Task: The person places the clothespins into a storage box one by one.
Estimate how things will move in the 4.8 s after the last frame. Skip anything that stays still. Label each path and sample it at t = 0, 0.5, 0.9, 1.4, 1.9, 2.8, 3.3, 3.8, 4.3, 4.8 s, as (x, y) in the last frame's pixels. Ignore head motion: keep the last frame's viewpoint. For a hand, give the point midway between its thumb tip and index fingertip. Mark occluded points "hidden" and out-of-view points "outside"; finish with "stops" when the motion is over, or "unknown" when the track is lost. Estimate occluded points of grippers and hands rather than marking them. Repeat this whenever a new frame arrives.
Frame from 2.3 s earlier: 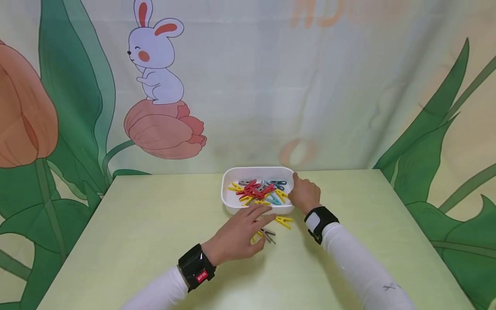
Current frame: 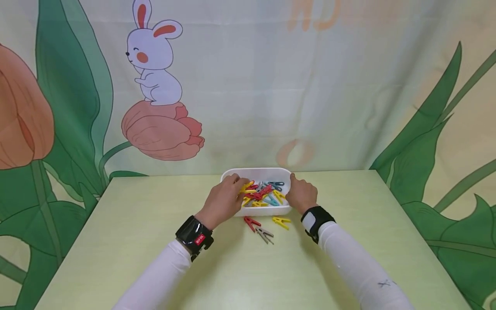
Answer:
yellow clothespin: (247, 187) (248, 183) (242, 198) stops
grey clothespin: (264, 235) (264, 235) (264, 235) (264, 235) (264, 235) (263, 252) (261, 238) (262, 201) (261, 182) (253, 179)
left hand: (242, 186) (242, 180) (247, 184) (258, 200) (263, 230) (255, 241) (255, 229) (257, 200) (258, 181) (252, 178)

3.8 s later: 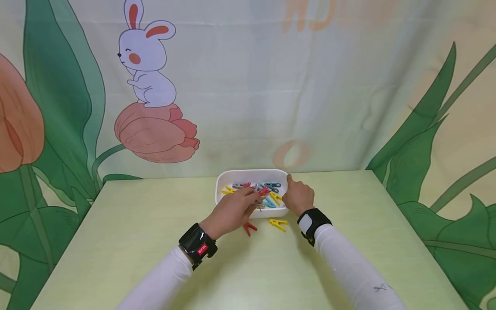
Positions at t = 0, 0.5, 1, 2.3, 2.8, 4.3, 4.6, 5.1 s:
grey clothespin: (258, 203) (257, 183) (249, 180) hidden hidden hidden hidden hidden
red clothespin: (249, 227) (249, 227) (249, 227) hidden (253, 235) (246, 186) (247, 183) (244, 187)
left hand: (253, 202) (254, 183) (248, 180) (252, 223) (246, 226) (243, 185) (244, 181) (247, 179)

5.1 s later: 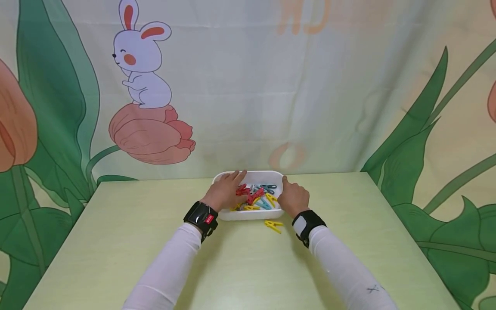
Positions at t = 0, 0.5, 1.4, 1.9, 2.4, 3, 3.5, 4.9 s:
yellow clothespin: (273, 226) (273, 226) (273, 226) (275, 233) (277, 241) (263, 228) (255, 191) hidden
left hand: (243, 181) (252, 178) (277, 238) (274, 232) (269, 234) (260, 221) (254, 189) (251, 183)

